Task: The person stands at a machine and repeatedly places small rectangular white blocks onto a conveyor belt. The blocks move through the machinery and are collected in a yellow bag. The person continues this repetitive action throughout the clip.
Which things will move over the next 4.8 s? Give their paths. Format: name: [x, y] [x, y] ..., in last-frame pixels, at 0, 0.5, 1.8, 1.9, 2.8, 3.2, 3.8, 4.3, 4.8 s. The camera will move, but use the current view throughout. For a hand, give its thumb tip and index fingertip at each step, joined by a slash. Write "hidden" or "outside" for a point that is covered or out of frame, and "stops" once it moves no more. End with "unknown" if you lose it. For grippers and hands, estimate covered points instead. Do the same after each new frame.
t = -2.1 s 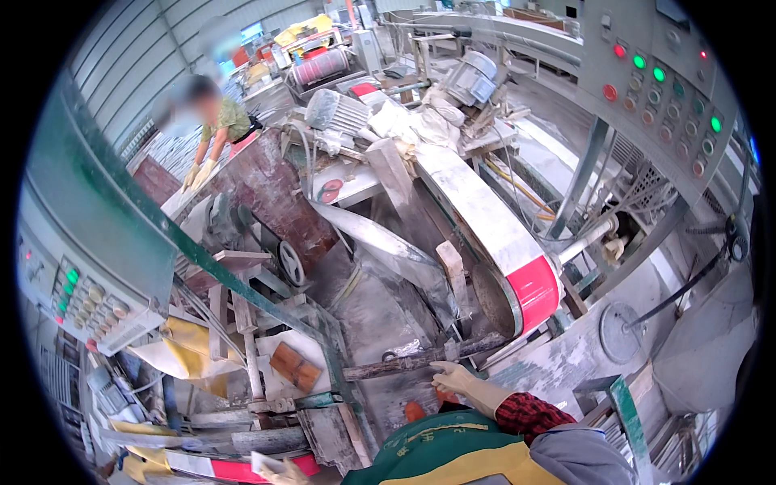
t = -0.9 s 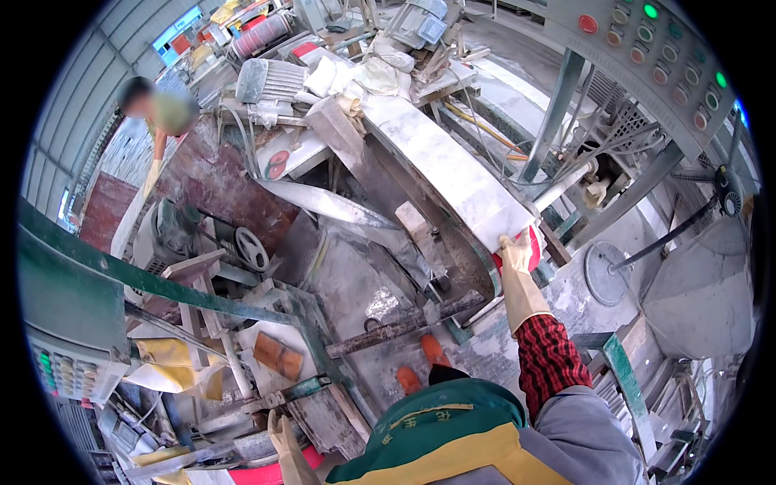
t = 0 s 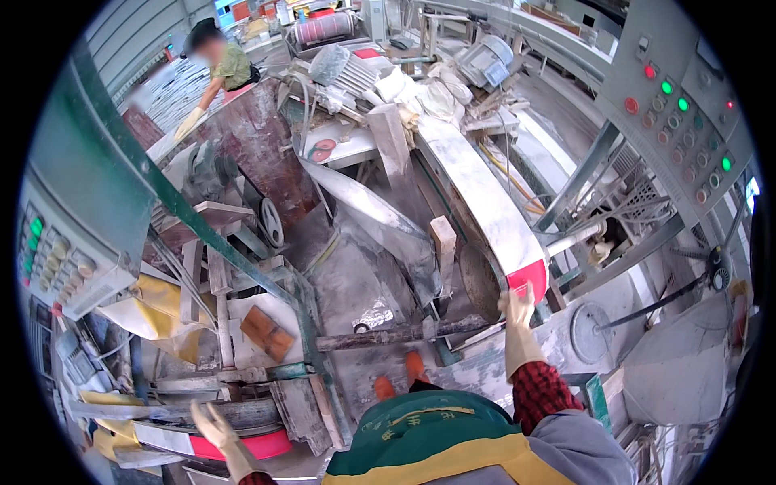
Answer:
small white rectangular block: hidden hidden hidden hidden [191, 451] [194, 445] [216, 444] [325, 364] [476, 280]
left hand: [208, 404]/[193, 401] [212, 425]/[198, 428] [218, 425]/[206, 429] [218, 425]/[206, 429] [210, 430]/[192, 436] [199, 431]/[187, 441] [227, 437]/[210, 445] [345, 378]/[319, 356] [348, 361]/[341, 336]
right hand: [511, 289]/[529, 281] [483, 345]/[490, 335] [472, 357]/[470, 344] [472, 357]/[470, 345] [462, 362]/[461, 347] [467, 353]/[467, 338] [452, 361]/[450, 348] [395, 341]/[390, 328] [481, 289]/[491, 269]

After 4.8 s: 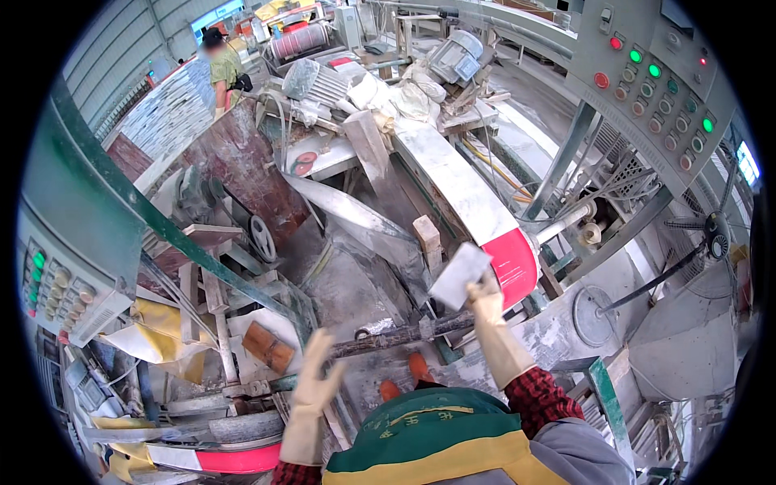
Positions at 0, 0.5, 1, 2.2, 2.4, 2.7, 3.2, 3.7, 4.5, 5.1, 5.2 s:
small white rectangular block: [461, 275] [512, 249] [507, 246] hidden hidden hidden hidden hidden hidden hidden hidden
small white rectangular block: hidden hidden hidden hidden hidden hidden hidden hidden [202, 461] [210, 456] [219, 455]
left hand: [342, 365]/[332, 341] [224, 442]/[213, 445] [232, 446]/[217, 448] [218, 440]/[208, 441] [219, 441]/[208, 441] [221, 440]/[210, 441] [223, 439]/[214, 441] [226, 439]/[215, 441] [221, 441]/[199, 447] [218, 445]/[201, 451] [229, 446]/[212, 451]
right hand: [469, 284]/[477, 264] [512, 257]/[524, 250] [504, 254]/[523, 247] [456, 344]/[455, 332] [463, 350]/[462, 338] [471, 353]/[469, 341] [465, 353]/[463, 342] [464, 355]/[462, 344] [459, 358]/[458, 345] stops

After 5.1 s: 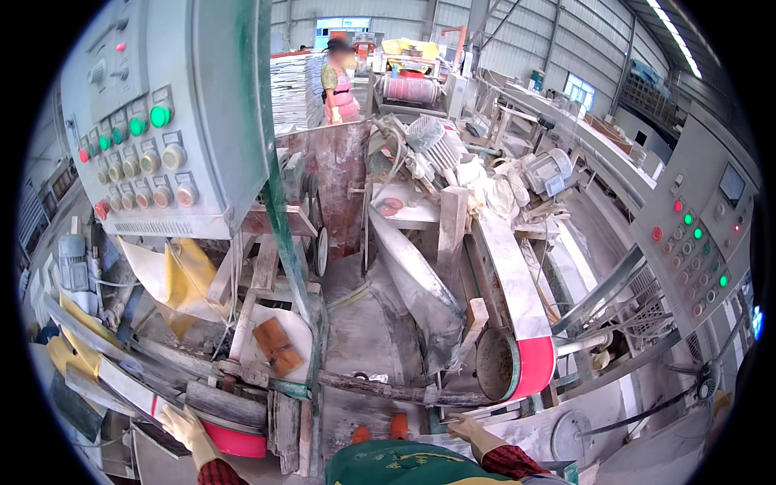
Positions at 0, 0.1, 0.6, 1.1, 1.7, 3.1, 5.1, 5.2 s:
small white rectangular block: [170, 413] [179, 417] [308, 402] [492, 353] [528, 345] hidden hidden hidden
left hand: [183, 408]/[162, 404] [195, 415]/[173, 410] [328, 414]/[307, 390] [294, 379]/[285, 355] [192, 414]/[176, 411] [185, 406]/[166, 399] [171, 401]/[148, 396] [172, 402]/[149, 398]
right hand: [447, 427]/[447, 416] [444, 430]/[444, 419] [392, 401]/[386, 389] [487, 364]/[502, 350] [522, 351]/[538, 349] [470, 422]/[474, 413] [460, 425]/[462, 414] [461, 424]/[463, 414]

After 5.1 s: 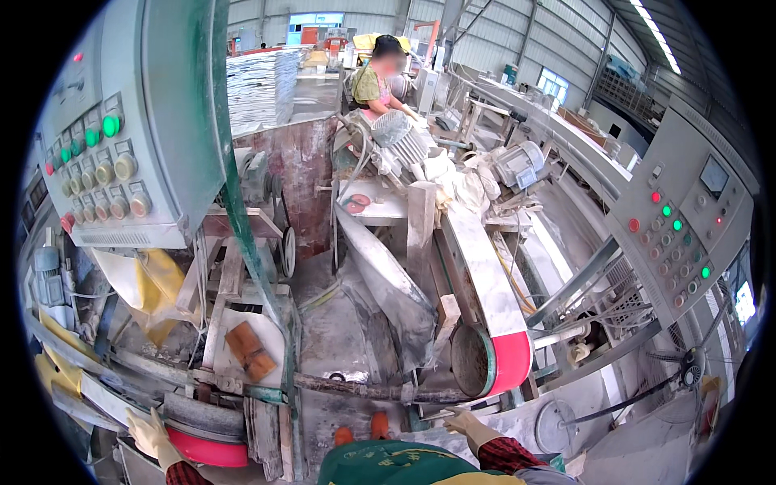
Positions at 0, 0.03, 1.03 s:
small white rectangular block: [138, 417] [142, 418] [256, 417]
left hand: [151, 415]/[128, 411] [152, 415]/[130, 413] [276, 432]/[249, 406]
right hand: [442, 421]/[443, 410] [443, 420]/[445, 410] [366, 401]/[360, 387]

